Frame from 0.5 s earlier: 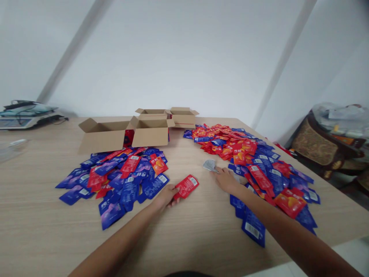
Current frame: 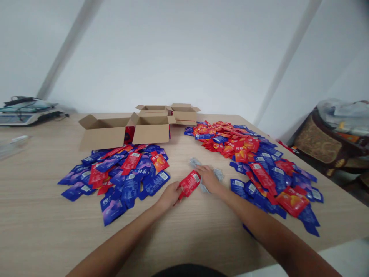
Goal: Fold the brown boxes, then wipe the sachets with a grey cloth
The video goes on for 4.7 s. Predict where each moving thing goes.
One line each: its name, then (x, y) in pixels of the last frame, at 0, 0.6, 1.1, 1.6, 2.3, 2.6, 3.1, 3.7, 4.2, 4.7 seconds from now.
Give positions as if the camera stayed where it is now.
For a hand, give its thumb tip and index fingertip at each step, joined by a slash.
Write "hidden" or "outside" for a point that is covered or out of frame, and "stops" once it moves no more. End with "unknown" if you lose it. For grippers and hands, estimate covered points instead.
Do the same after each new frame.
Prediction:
grey cloth: (208, 174) (212, 176) (227, 177) (228, 169) (194, 178) (211, 168) (214, 167) (229, 175) (229, 175) (192, 185)
red sachet: (189, 184) (188, 180) (157, 162) (156, 166) (156, 166) (156, 166) (156, 166) hidden hidden hidden
red sachet: hidden hidden hidden (206, 190) (208, 177) (200, 179) (180, 170) (153, 166) (153, 173) (153, 173)
blue sachet: hidden hidden hidden hidden hidden hidden hidden (217, 144) (191, 180) (191, 185)
left hand: (183, 187)/(183, 192) (177, 189)/(179, 189) (163, 172)/(162, 164) (189, 180)/(188, 181) (194, 192)/(194, 180) (192, 185)/(191, 184) (173, 172)/(174, 178) (168, 174)/(168, 176) (191, 177)/(192, 179) (190, 196)/(188, 197)
right hand: (202, 177)/(193, 171) (208, 181)/(197, 174) (219, 152)/(215, 150) (216, 174)/(214, 164) (199, 187)/(191, 175) (217, 171)/(208, 167) (218, 174)/(211, 169) (223, 145)/(218, 141) (205, 188)/(196, 177) (192, 193)/(181, 184)

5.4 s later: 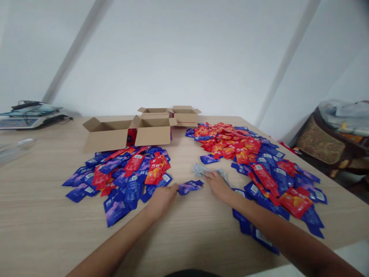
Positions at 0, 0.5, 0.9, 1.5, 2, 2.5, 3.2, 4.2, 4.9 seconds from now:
grey cloth: (209, 173) (241, 174) (240, 170) (204, 170) (210, 176) (231, 185) (229, 167) (208, 170) (225, 165)
blue sachet: (190, 187) (141, 162) (141, 162) (141, 162) (141, 162) hidden hidden hidden hidden
blue sachet: (209, 159) (203, 161) (195, 187) (200, 178) (193, 184) (146, 168) stops
red sachet: hidden hidden hidden hidden hidden (216, 151) (202, 187) (204, 180) (162, 160)
left hand: (173, 193)/(177, 192) (164, 176)/(164, 168) (187, 193)/(186, 179) (188, 188)/(191, 188) (188, 182)/(184, 194) (168, 178)/(168, 196) (192, 188)/(192, 190) (201, 186)/(201, 183) (162, 169)/(166, 182)
right hand: (212, 185)/(201, 179) (201, 169)/(199, 161) (234, 173)/(228, 166) (215, 176)/(205, 169) (211, 184)/(199, 177) (217, 158)/(213, 151) (228, 175)/(223, 168) (215, 176)/(206, 169) (228, 170)/(228, 159)

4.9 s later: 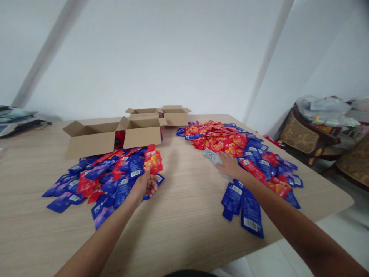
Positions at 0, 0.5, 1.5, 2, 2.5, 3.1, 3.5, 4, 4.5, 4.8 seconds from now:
grey cloth: (216, 160) (220, 162) (192, 169) (219, 165) (219, 165) (191, 178) (201, 161) (209, 168) (223, 168) (223, 168)
red sachet: (153, 160) (144, 167) stops
blue sachet: (232, 199) (202, 185) (183, 184) (162, 163) (169, 161) stops
red sachet: hidden hidden hidden hidden (231, 161) (187, 186) (183, 177) (183, 177) (165, 170) (163, 175)
blue sachet: hidden hidden hidden hidden hidden (229, 166) (229, 166) (229, 166) (209, 167) (200, 167)
left hand: (154, 169)/(159, 182) (199, 195)/(200, 182) (181, 176)/(182, 188) (158, 167)/(165, 179) unknown
right hand: (218, 165)/(218, 155) (210, 189)/(202, 180) (199, 175)/(190, 169) (226, 164)/(228, 154) (235, 157)/(232, 159) (195, 182)/(185, 174) (205, 165)/(197, 161) (212, 176)/(206, 173) (229, 167)/(221, 162) (227, 159)/(220, 157)

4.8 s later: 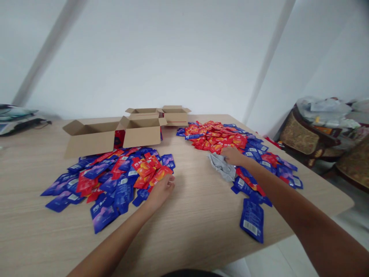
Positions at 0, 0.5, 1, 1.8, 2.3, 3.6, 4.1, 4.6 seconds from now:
grey cloth: (223, 167) (202, 164) (200, 169) (195, 167) (199, 170) (204, 170) (205, 168) (202, 170)
blue sachet: (199, 167) (180, 168) (186, 178) (185, 171) (156, 171) stops
red sachet: hidden (222, 164) (222, 164) (222, 164) (222, 164) (188, 185) (189, 180) hidden
left hand: (173, 183)/(175, 180) (179, 181)/(181, 173) (188, 197)/(189, 187) (179, 183)/(184, 178) (152, 172)/(151, 175) (184, 189)/(185, 190) (178, 187)/(181, 186) unknown
right hand: (225, 159)/(219, 157) (213, 147)/(206, 150) (205, 176)/(196, 173) (195, 171)/(189, 167) (202, 167)/(202, 157) (205, 166)/(199, 163) (208, 161)/(203, 161) (211, 171)/(207, 168)

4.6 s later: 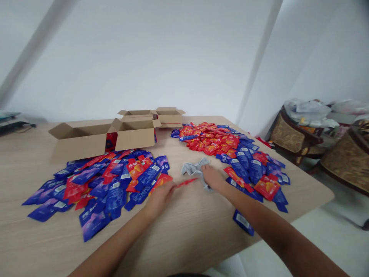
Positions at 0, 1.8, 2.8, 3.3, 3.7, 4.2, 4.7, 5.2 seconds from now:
grey cloth: (197, 171) (196, 173) (215, 177) (215, 177) (207, 177) (200, 175) (198, 178) (215, 177)
red sachet: (235, 177) (177, 193) (151, 170) (155, 173) stops
blue sachet: hidden (224, 158) (208, 166) (198, 170) (180, 194) (180, 179) (179, 181) (145, 170)
right hand: (205, 171)/(202, 169) (190, 173)/(187, 172) unknown

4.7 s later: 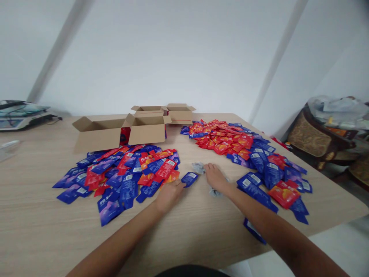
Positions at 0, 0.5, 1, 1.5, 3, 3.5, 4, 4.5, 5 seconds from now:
grey cloth: (209, 178) (226, 179) (226, 179) (194, 190) (228, 168) (228, 167) (188, 181) (186, 188) (221, 166)
blue sachet: (189, 179) (156, 166) (154, 168) (154, 168) (154, 168) (154, 168) (154, 168) (154, 168) hidden
blue sachet: hidden (232, 157) (197, 169) (196, 180) (161, 174) (161, 174) (161, 174) (161, 174) hidden
blue sachet: hidden hidden hidden hidden (244, 171) (188, 185) (187, 186) (186, 190) (167, 165)
left hand: (182, 188)/(186, 188) (162, 171)/(163, 163) (187, 173)/(192, 176) (195, 191)/(194, 188) (192, 184)/(192, 178) (192, 195)/(190, 192) (192, 190)/(191, 197) (182, 195)/(187, 190) (155, 165)/(155, 162)
right hand: (208, 174)/(204, 171) (233, 161)/(234, 157) (208, 154)/(206, 158) (194, 179)/(189, 171) (245, 172)/(244, 165) (224, 168)/(222, 160) (195, 181)/(188, 176) (191, 181)/(185, 178) (230, 164)/(227, 157)

